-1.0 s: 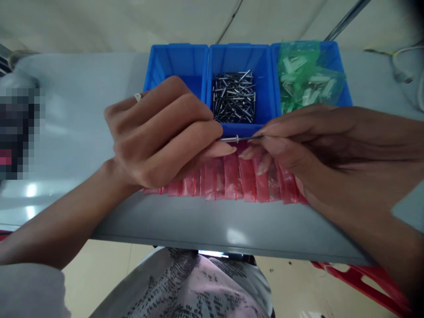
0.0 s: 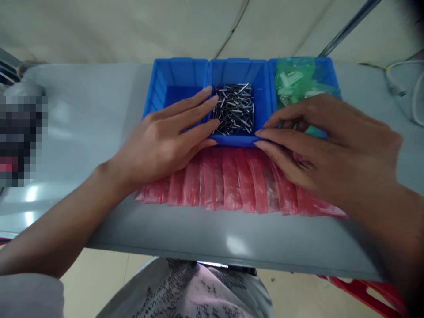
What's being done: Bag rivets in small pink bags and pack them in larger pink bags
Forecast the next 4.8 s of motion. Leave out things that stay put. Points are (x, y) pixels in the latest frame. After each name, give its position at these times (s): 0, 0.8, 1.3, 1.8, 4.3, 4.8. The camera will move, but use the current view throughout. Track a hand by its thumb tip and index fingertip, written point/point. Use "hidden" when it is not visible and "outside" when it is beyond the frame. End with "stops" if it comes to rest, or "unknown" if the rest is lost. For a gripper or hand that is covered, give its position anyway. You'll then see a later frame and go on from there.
pink zip bag with parts: (317, 201) (317, 201) (331, 173) hidden (278, 121) hidden
left hand: (206, 147)/(223, 126) (204, 136)/(214, 115) (246, 118)/(235, 126) unknown
right hand: (262, 146)/(257, 138) (320, 189)/(300, 187) (316, 182)/(323, 192) (342, 185)/(322, 145) (311, 178)/(365, 119) (277, 150)/(269, 129)

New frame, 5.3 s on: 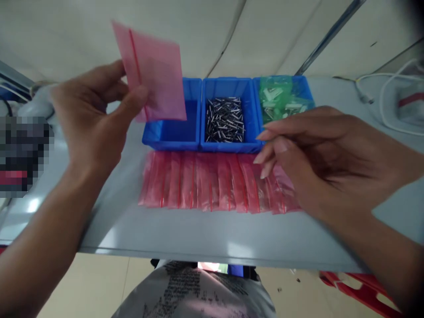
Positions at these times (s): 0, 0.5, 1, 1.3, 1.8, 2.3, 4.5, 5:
pink zip bag with parts: (155, 78) (180, 108) (180, 108) (180, 108) (180, 108) (180, 108) hidden hidden
pink zip bag with parts: (285, 190) (285, 190) (285, 190) (272, 183) (280, 161) (250, 163) (256, 127) (243, 101)
left hand: (160, 107)/(143, 71) (182, 140)/(192, 112) (195, 160)/(213, 125) (195, 157)/(216, 135) (214, 193)/(253, 157) (237, 218)/(258, 146) (170, 124)/(142, 125) unknown
right hand: (273, 148)/(272, 123) (278, 153)/(261, 151) (261, 179)/(295, 190) (265, 176)/(287, 185) (290, 148)/(302, 174) (243, 179)/(255, 194) (288, 162)/(347, 154) (290, 157)/(356, 93)

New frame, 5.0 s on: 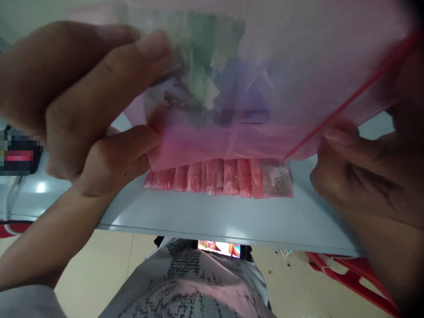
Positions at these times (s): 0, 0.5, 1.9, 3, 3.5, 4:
pink zip bag with parts: (258, 79) (259, 67) (188, 92) (191, 97) stops
pink zip bag with parts: (273, 178) (273, 178) (273, 178) (273, 178) (266, 175) (295, 166)
right hand: (301, 142)/(388, 65) (298, 165)/(280, 144) (260, 155)/(249, 163) (246, 169)/(249, 161) (272, 165)/(259, 163) (259, 186)/(260, 175)

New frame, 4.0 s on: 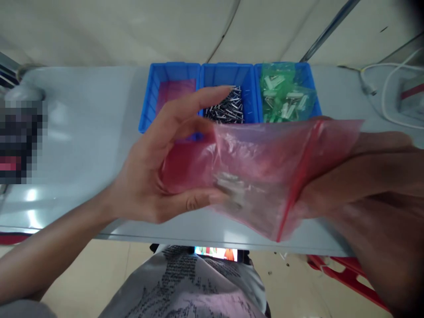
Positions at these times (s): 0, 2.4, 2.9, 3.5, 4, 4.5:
pink zip bag with parts: (278, 172) hidden (236, 130) (163, 75) (174, 99) (179, 101)

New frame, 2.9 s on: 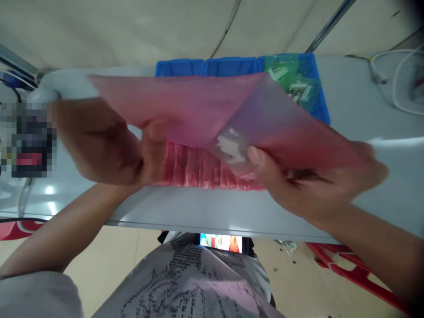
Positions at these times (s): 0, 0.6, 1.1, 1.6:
pink zip bag with parts: (238, 119) (170, 71) (179, 95) (184, 96)
right hand: (246, 146)/(269, 156) (253, 148)/(241, 153) (251, 151)/(241, 152) (242, 160)/(233, 162)

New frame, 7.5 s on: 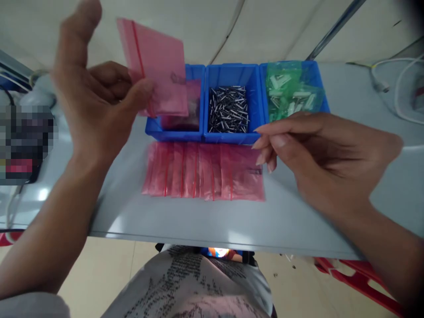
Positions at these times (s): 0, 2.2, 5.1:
pink zip bag with parts: (156, 71) (182, 98) hidden
pink zip bag with parts: (243, 173) (269, 126) (264, 97)
left hand: (153, 101)/(105, 10) (202, 210)/(221, 125) (180, 132)/(177, 130)
right hand: (271, 140)/(264, 128) outside/(314, 165) (346, 106)/(337, 119)

